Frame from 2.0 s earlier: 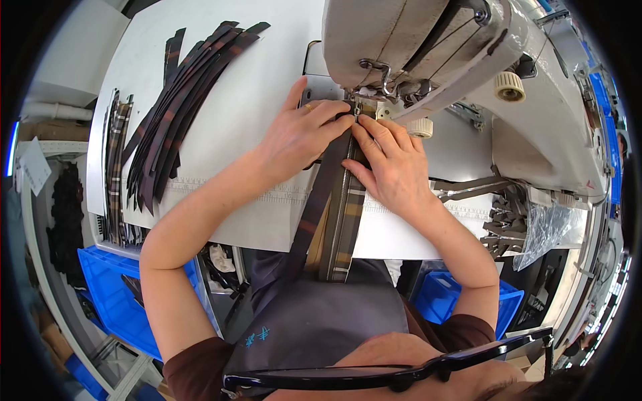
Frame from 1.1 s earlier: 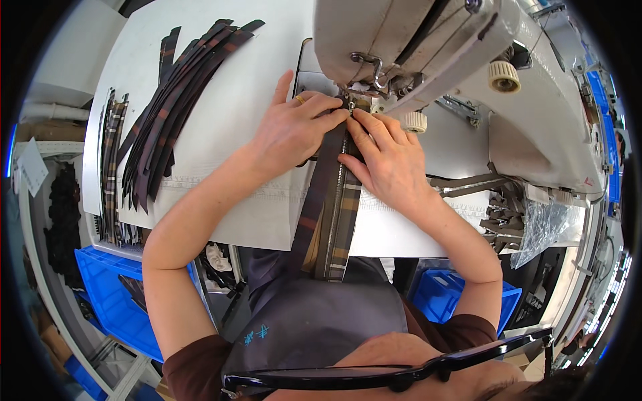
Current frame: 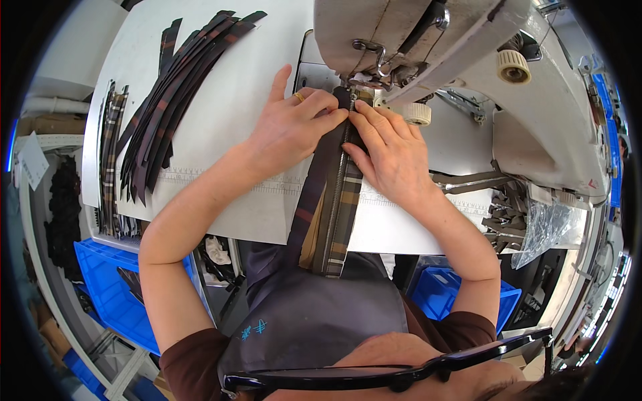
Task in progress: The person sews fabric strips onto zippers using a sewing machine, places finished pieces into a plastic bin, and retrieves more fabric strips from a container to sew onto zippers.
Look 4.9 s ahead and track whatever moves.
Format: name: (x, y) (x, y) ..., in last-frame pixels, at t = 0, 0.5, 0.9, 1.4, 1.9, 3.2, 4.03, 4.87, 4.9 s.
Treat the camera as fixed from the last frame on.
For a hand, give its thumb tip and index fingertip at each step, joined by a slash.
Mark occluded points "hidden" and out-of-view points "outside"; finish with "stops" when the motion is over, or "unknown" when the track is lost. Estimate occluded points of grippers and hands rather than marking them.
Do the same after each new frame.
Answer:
zipper with plaid fabric trim: (342, 190) (347, 184) (350, 179) (351, 173) (350, 174) (349, 169) (353, 157) stops
dark purple fabric strip: (315, 182) (323, 180) (325, 176) (324, 174) (327, 174) (322, 169) (335, 156) (333, 164) (333, 163)
left hand: (315, 121)/(336, 114) (318, 124)/(341, 108) (319, 113)/(340, 99) (318, 115)/(340, 101) (328, 110)/(344, 100) (294, 236)/(312, 228) (307, 225)/(326, 220) (330, 143)/(337, 114) (330, 145)/(338, 116)
right hand: (347, 150)/(355, 112) (355, 139)/(357, 107) (356, 130)/(359, 100) (377, 116)/(362, 86) (381, 120)/(362, 92) (341, 260)/(333, 251) (336, 259)/(333, 240) (340, 256)/(333, 234) (341, 255)/(334, 232)

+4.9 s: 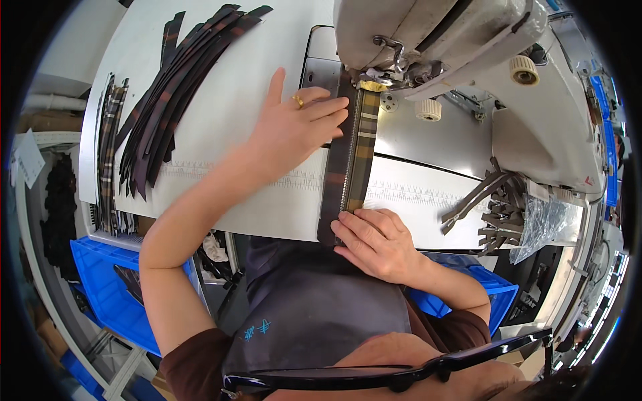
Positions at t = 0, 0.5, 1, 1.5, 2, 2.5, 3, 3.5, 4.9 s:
zipper with plaid fabric trim: (358, 155) (363, 120) (367, 101) (367, 99) (362, 95) (352, 65) (345, 42) (338, 25) (322, 186)
dark purple fabric strip: (337, 158) (342, 126) (346, 106) (347, 98) (349, 87) (341, 62) (334, 44) (329, 29) (299, 190)
left hand: (334, 140)/(342, 111) (336, 136)/(345, 106) (335, 138)/(345, 106) (334, 131)/(342, 107) (336, 119)/(340, 97) (320, 63)/(330, 50) outside outside (287, 143)/(300, 131)
right hand: (344, 250)/(338, 227) (354, 217)/(344, 196) (362, 183)/(351, 161) (365, 147)/(354, 125) (367, 130)/(360, 106) (395, 141)/(392, 117) (393, 140)/(392, 119) (393, 136)/(392, 116) (328, 253)/(320, 258)

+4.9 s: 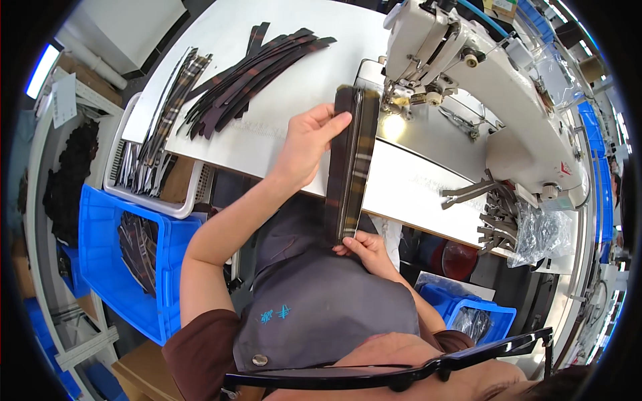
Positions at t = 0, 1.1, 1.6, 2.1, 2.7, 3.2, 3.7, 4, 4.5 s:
zipper with plaid fabric trim: (356, 165) (370, 181) (360, 164) (143, 260) hidden hidden hidden hidden hidden
dark purple fabric strip: (338, 165) (354, 179) hidden hidden hidden hidden hidden hidden hidden
bundle of tan fabric strips: (178, 180) (178, 180) (178, 180) (178, 180) (199, 179) (195, 178) (179, 176) (162, 173) (158, 170)
left hand: (344, 118)/(353, 114) (370, 144)/(376, 142) (320, 199)/(317, 186) (145, 260)/(139, 261) (208, 172)/(195, 152) (204, 164)/(191, 152) (181, 166)/(172, 161) (159, 171)/(154, 164) (150, 177)/(145, 167)
right hand: (346, 239)/(338, 245) (405, 162)/(402, 151) (432, 112)/(413, 118) (365, 156)/(360, 152) (374, 167)/(368, 165) (379, 166)/(373, 165) (380, 166)/(375, 165) (369, 165)/(365, 162) (177, 187)/(158, 158)

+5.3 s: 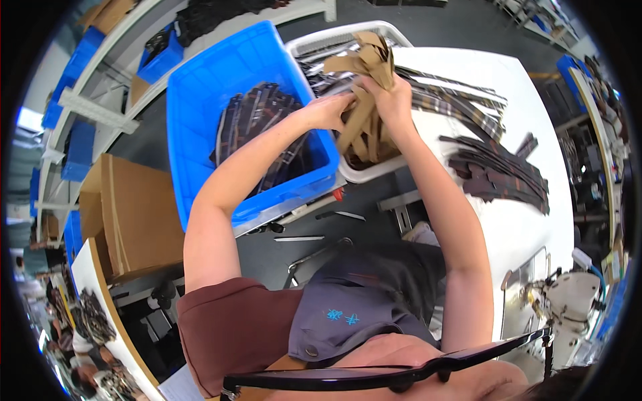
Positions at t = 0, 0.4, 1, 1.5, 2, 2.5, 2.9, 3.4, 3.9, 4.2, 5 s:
bundle of tan fabric strips: (369, 85) (399, 58) (496, 62) (481, 140) (512, 145) (484, 140) (493, 135) (475, 121) (500, 146) stops
tan fabric strip: hidden hidden hidden hidden hidden hidden hidden hidden hidden (489, 103) (483, 306)
left hand: (347, 133)/(355, 103) (344, 134)/(350, 121) (455, 109)/(457, 80) (445, 104)/(445, 75) (502, 146)/(492, 122) (464, 131)/(450, 108) (491, 149)/(491, 119) (466, 115)/(483, 96) (499, 161)/(499, 153) (481, 108)/(475, 101) (482, 305)/(502, 294)
right hand: (364, 79)/(366, 71) (414, 7)/(413, 4) (548, 22)/(538, 16) (509, 117)/(501, 116) (525, 98)/(510, 92) (500, 161)/(502, 157) (454, 156)/(464, 156) (454, 310)/(470, 303) (467, 355)/(477, 351) (474, 345)/(480, 339) (520, 296)/(516, 290)

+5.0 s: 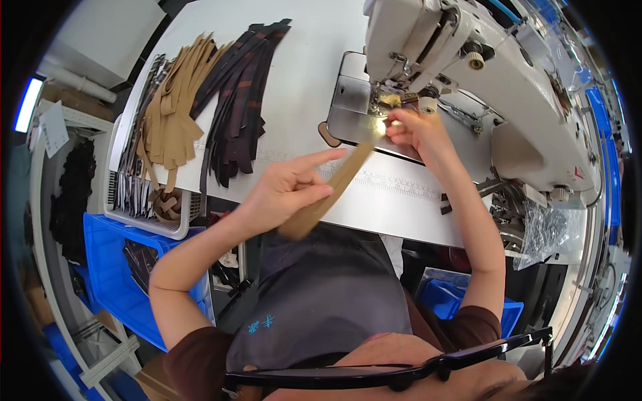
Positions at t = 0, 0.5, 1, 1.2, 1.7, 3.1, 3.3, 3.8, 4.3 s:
tan fabric strip: (329, 190) (340, 178) (345, 180) (349, 164) (349, 164) (351, 172) stops
brown zipper: (480, 190) (480, 190) (467, 199) (442, 193) (409, 212) (381, 185) (385, 182) (375, 161) (368, 166)
left hand: (326, 193)/(340, 153) (339, 171)/(353, 140) (349, 144)/(369, 117) (419, 212)/(423, 214) (405, 239)/(410, 220) (358, 148)/(366, 119) (364, 147)/(371, 117) (357, 137)/(363, 118) (359, 132)/(363, 118)
right hand: (395, 113)/(391, 111) (398, 101)/(390, 97) (486, 195)/(485, 181) (452, 189)/(450, 174) (415, 204)/(408, 183) (396, 175)/(391, 155) (401, 174)/(396, 152) (386, 139)/(384, 125) (386, 141)/(377, 128)

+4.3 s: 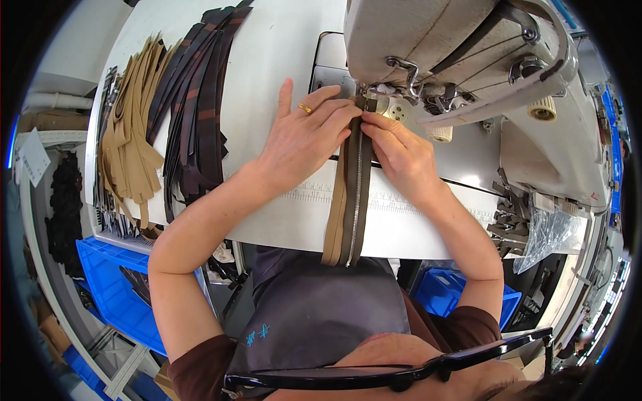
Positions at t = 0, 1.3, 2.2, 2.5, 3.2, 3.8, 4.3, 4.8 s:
tan fabric strip: (338, 182) (339, 187) (339, 187) (339, 187) (339, 187) (338, 219) (338, 216) hidden
plaid fabric strip: hidden hidden (290, 198) (295, 209) (293, 241) (332, 192) (332, 185) (341, 186)
left hand: (344, 132)/(349, 116) (233, 144)/(233, 132) (272, 218)/(277, 207) (274, 246)/(295, 207) (280, 240)/(307, 207) (333, 131)/(355, 111) (336, 128)/(355, 115) (332, 134)/(356, 113)
right hand: (378, 140)/(367, 127) (381, 134)/(377, 114) (362, 139)/(363, 117) (364, 141)/(363, 120) (361, 145)/(364, 123) (359, 150)/(363, 123) unknown

